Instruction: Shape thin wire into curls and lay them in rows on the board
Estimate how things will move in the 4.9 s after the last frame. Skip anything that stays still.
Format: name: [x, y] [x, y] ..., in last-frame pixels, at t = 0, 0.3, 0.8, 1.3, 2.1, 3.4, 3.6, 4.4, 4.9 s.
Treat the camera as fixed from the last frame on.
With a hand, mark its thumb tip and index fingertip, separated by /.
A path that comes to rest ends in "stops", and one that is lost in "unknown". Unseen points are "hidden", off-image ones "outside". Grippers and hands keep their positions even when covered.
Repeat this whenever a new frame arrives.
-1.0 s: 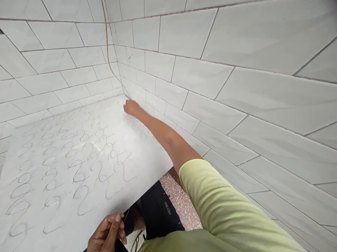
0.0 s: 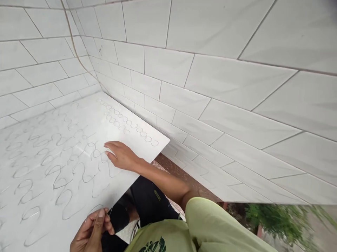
thin wire curl: hidden [106, 210] [117, 204] [114, 218] [113, 228] [108, 194] [101, 191] [100, 194] [96, 196]
right hand: [106, 151]/[102, 145] [155, 168]/[154, 173] [124, 203]/[121, 212] [121, 208]/[120, 216] [121, 213]/[122, 221] [123, 190]/[121, 195] [120, 184]/[119, 188] [107, 195]/[108, 194] [111, 188]/[109, 193]

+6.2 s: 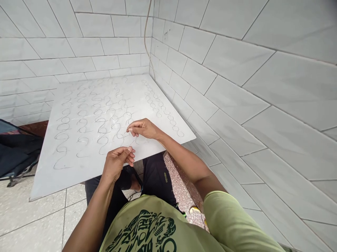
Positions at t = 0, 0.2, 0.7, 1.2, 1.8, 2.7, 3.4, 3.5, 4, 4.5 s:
thin wire curl: [130, 139] [128, 139] [131, 140] [128, 146] [132, 148] [134, 157] [135, 157] [135, 158] [134, 162] [133, 160]
left hand: [133, 148]/[134, 152] [133, 147]/[134, 152] [127, 143]/[130, 145] [124, 148]/[126, 149] [128, 151]/[128, 152] [132, 157]/[134, 154] [132, 157]/[132, 156] stops
right hand: [129, 130]/[127, 133] [127, 128]/[125, 131] [139, 142]/[134, 144] [135, 145]/[130, 151] [137, 147]/[132, 152] [138, 158]/[136, 160] [139, 159]/[138, 158] [138, 159]/[138, 159] [142, 161]/[137, 162] [141, 156]/[137, 158]

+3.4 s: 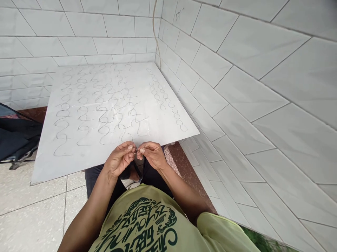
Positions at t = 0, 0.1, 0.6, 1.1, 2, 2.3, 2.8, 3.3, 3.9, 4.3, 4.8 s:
thin wire curl: [136, 149] [137, 150] [135, 153] [135, 152] [133, 150] [132, 151] [128, 139] [128, 141] [127, 139] [128, 139] [127, 134]
left hand: [133, 148]/[133, 148] [133, 149]/[133, 148] [132, 150]/[132, 149] [131, 148]/[132, 146] [130, 153]/[136, 151] [128, 154]/[134, 152] [124, 150]/[126, 146] [128, 150]/[129, 149] [122, 144]/[125, 143] [124, 147]/[126, 143] [124, 143]/[125, 140]
right hand: [141, 150]/[140, 150] [140, 151]/[139, 151] [144, 153]/[139, 154] [143, 148]/[139, 149] [133, 139]/[130, 136] [132, 139]/[131, 142] [139, 132]/[135, 137] [133, 138]/[128, 136] [138, 142]/[134, 148] [135, 141]/[133, 149] [134, 141]/[134, 145]

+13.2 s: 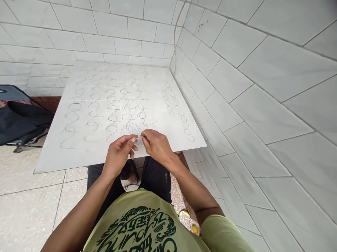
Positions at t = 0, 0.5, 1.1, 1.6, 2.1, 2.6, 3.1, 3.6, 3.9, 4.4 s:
thin wire loop: [136, 133] [136, 140] [135, 144] [134, 149] [132, 150] [132, 150] [131, 147] stops
left hand: [136, 139]/[138, 138] [139, 146]/[138, 149] [131, 143]/[130, 146] [133, 148]/[132, 147] [130, 150]/[128, 147] [130, 153]/[129, 150] [132, 155]/[131, 152] [129, 151]/[129, 148] stops
right hand: [143, 137]/[142, 140] [142, 140]/[141, 143] [142, 143]/[142, 144] [141, 147]/[139, 148] [138, 148]/[134, 151] [138, 149]/[134, 152] [141, 144]/[135, 154] [135, 149]/[132, 156] [133, 151]/[131, 155] [134, 147]/[132, 153]

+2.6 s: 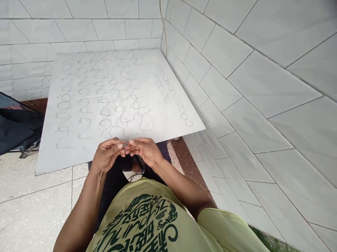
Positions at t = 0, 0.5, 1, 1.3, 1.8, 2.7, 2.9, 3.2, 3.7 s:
thin wire loop: [125, 142] [125, 140] [122, 140] [123, 138] [123, 138] [126, 142] [128, 143] [127, 144] [129, 149]
right hand: [130, 141]/[128, 145] [134, 136]/[130, 146] [128, 141]/[127, 149] [127, 144]/[126, 148] [127, 140]/[127, 145] [134, 142]/[131, 144] [132, 143]/[130, 146] [134, 143]/[130, 144] [137, 143]/[133, 142]

